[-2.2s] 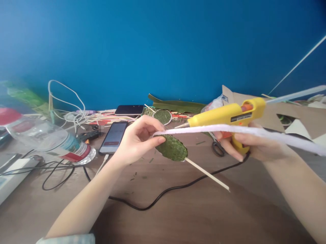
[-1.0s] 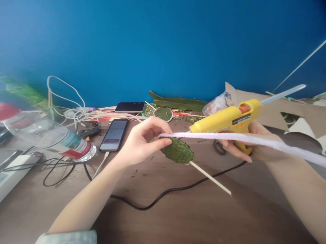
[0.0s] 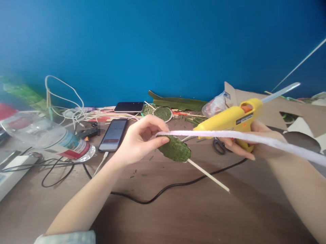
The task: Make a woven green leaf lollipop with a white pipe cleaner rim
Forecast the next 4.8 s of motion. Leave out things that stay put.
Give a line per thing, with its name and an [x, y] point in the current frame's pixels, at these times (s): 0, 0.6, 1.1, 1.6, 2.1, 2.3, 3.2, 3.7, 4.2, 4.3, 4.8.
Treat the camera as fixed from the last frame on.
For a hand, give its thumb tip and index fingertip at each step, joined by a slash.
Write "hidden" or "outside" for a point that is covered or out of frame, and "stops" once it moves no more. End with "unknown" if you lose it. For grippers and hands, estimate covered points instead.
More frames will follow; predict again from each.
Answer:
woven green leaf lollipop on a stick: [175, 148] [174, 148] [173, 147] [174, 148] [177, 154] [178, 154] [178, 153] [178, 152] [176, 148] [175, 145] [172, 139]
white pipe cleaner: [231, 134] [231, 133] [231, 130] [226, 136] [230, 139] [221, 141] [219, 149] [216, 149] [211, 147] [208, 143] [196, 133]
yellow hot glue gun: [232, 120] [234, 120] [232, 120] [199, 130] [196, 131] stops
left hand: [170, 141]/[165, 134] [169, 141]/[165, 133] [169, 139]/[163, 131] [169, 141]/[167, 135] [174, 143]/[170, 138] [174, 144]/[172, 139] [175, 141]/[171, 135] [174, 139]/[170, 134] [174, 135]/[168, 131] [172, 132]/[166, 129] [168, 129]/[162, 126]
right hand: [240, 136]/[232, 145] [246, 136]/[231, 138] [242, 134]/[228, 140] [197, 133]/[200, 138] [198, 132]/[204, 135] [203, 139]/[201, 121] [210, 152]/[203, 150] [208, 153]/[209, 150] [207, 151]/[204, 147] [208, 149]/[201, 144] [204, 138]/[191, 129]

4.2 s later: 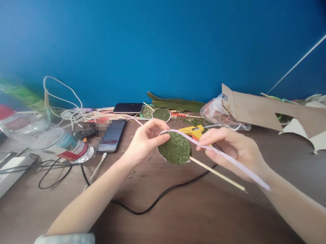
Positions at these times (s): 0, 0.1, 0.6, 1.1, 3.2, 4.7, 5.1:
woven green leaf lollipop on a stick: [175, 148] [174, 146] [171, 140] [174, 154] [166, 150] [170, 160] [170, 160]
white pipe cleaner: [208, 147] [205, 144] [194, 134] [196, 140] [190, 130] [202, 153] [202, 153]
yellow hot glue gun: [194, 131] [194, 131] [194, 131] [194, 131] [197, 121] [214, 127] [214, 127]
left hand: [172, 136]/[167, 132] [171, 133]/[165, 130] [167, 130]/[160, 127] [172, 144]/[170, 136] [162, 138]/[159, 132] [167, 148]/[163, 142] [167, 148]/[163, 142]
right hand: [204, 151]/[202, 148] [205, 149]/[198, 144] [202, 139]/[189, 130] [204, 143]/[188, 138] [202, 132]/[204, 127] [227, 137]/[214, 139] [228, 137]/[213, 139]

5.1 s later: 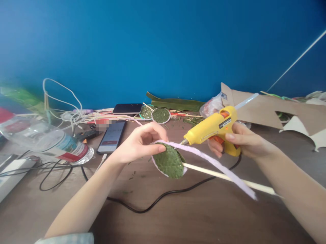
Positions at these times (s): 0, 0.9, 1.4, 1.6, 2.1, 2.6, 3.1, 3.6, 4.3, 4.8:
woven green leaf lollipop on a stick: [169, 161] [169, 160] [169, 160] [168, 159] [167, 156] [165, 152] [167, 152] [167, 150] [167, 146] [168, 144]
white pipe cleaner: [201, 154] [201, 153] [200, 152] [200, 151] [194, 145] [191, 139] [191, 139] [189, 134] [184, 133] [182, 135]
yellow hot glue gun: [213, 127] [215, 129] [216, 130] [216, 130] [215, 130] [197, 134] [193, 133] [193, 136] stops
left hand: [166, 149]/[163, 143] [166, 149]/[164, 143] [165, 148]/[164, 143] [165, 148]/[163, 141] [163, 144]/[162, 139] [161, 141]/[159, 135] [166, 142]/[163, 137] [164, 138]/[161, 134] [163, 135]/[159, 131] [165, 132]/[160, 130]
right hand: [227, 137]/[212, 139] [230, 139]/[214, 141] [229, 140]/[215, 142] [229, 139]/[215, 142] [227, 139]/[214, 140] [197, 135]/[197, 140] [194, 136]/[198, 141] [201, 137]/[201, 143] [208, 154]/[214, 167] [197, 163]/[203, 177]

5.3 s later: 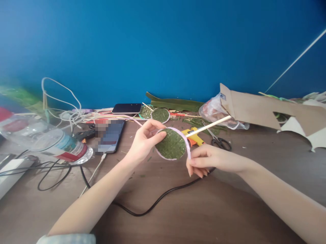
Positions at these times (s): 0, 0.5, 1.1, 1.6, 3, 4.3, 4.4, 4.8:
woven green leaf lollipop on a stick: [171, 144] [171, 140] [174, 138] [175, 139] [174, 147] [174, 155] stops
white pipe cleaner: [183, 137] [182, 131] [183, 126] [183, 127] [180, 135] [180, 138] stops
left hand: [167, 133]/[162, 131] [163, 131]/[158, 122] [164, 132]/[159, 125] [165, 136]/[168, 127] [167, 141]/[172, 135] [171, 142]/[172, 141] [172, 142]/[171, 140] [173, 144]/[172, 141]
right hand: [187, 163]/[191, 177] [184, 152]/[180, 160] [189, 141]/[187, 150] [191, 140]/[189, 149] [188, 146]/[189, 154] [196, 135]/[199, 150] [196, 136]/[199, 152] [198, 137]/[202, 154]

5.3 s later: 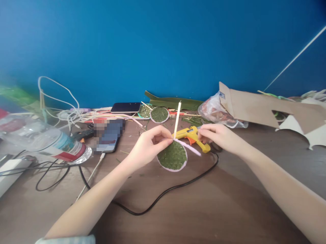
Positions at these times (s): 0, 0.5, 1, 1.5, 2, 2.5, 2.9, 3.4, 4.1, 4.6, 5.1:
woven green leaf lollipop on a stick: [172, 156] [174, 157] [172, 148] [185, 151] [177, 148] [175, 146] [167, 138] [167, 140] [171, 144] stops
white pipe cleaner: [181, 143] [182, 145] [180, 139] [177, 151] [176, 148] [173, 145] [165, 138] [166, 139] [171, 144] stops
yellow hot glue gun: [191, 134] [191, 134] [191, 134] [191, 134] [191, 134] [193, 134] [206, 117] [218, 117] [221, 120] [221, 120] [209, 123]
left hand: [171, 141]/[170, 142] [173, 142]/[172, 143] [169, 138]/[169, 139] [175, 145]/[178, 147] [170, 140]/[173, 143] [166, 137]/[169, 138] [159, 129]/[161, 131] [161, 132]/[162, 134] [165, 135]/[166, 137] stops
right hand: [198, 130]/[202, 142] [192, 140]/[199, 139] [190, 147]/[197, 161] [174, 170]/[183, 179] [197, 135]/[205, 148] [198, 141]/[202, 143] [208, 130]/[210, 119] [217, 128]/[213, 128] [213, 132]/[209, 130] [215, 133]/[214, 133] unknown

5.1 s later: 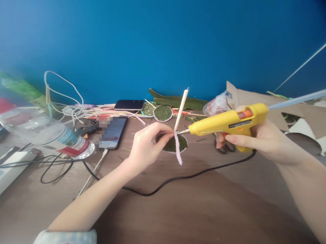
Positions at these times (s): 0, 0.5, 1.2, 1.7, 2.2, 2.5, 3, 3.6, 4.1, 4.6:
woven green leaf lollipop on a stick: [175, 143] [172, 141] [176, 145] [176, 145] [181, 154] [183, 154] [185, 156] [189, 158] [190, 162] [185, 155]
white pipe cleaner: [177, 142] [174, 139] [179, 143] [179, 143] [186, 149] [188, 150] [189, 146] [192, 148] [193, 150] [190, 140]
yellow hot glue gun: [218, 124] [208, 126] [201, 133] [198, 138] stops
left hand: [169, 134]/[171, 136] [167, 132]/[169, 133] [172, 136]/[173, 137] [172, 136]/[173, 137] [177, 145]/[179, 146] [178, 147]/[181, 148] [181, 148]/[184, 150] [183, 149]/[185, 153] [185, 149]/[186, 153] [179, 142]/[178, 144]

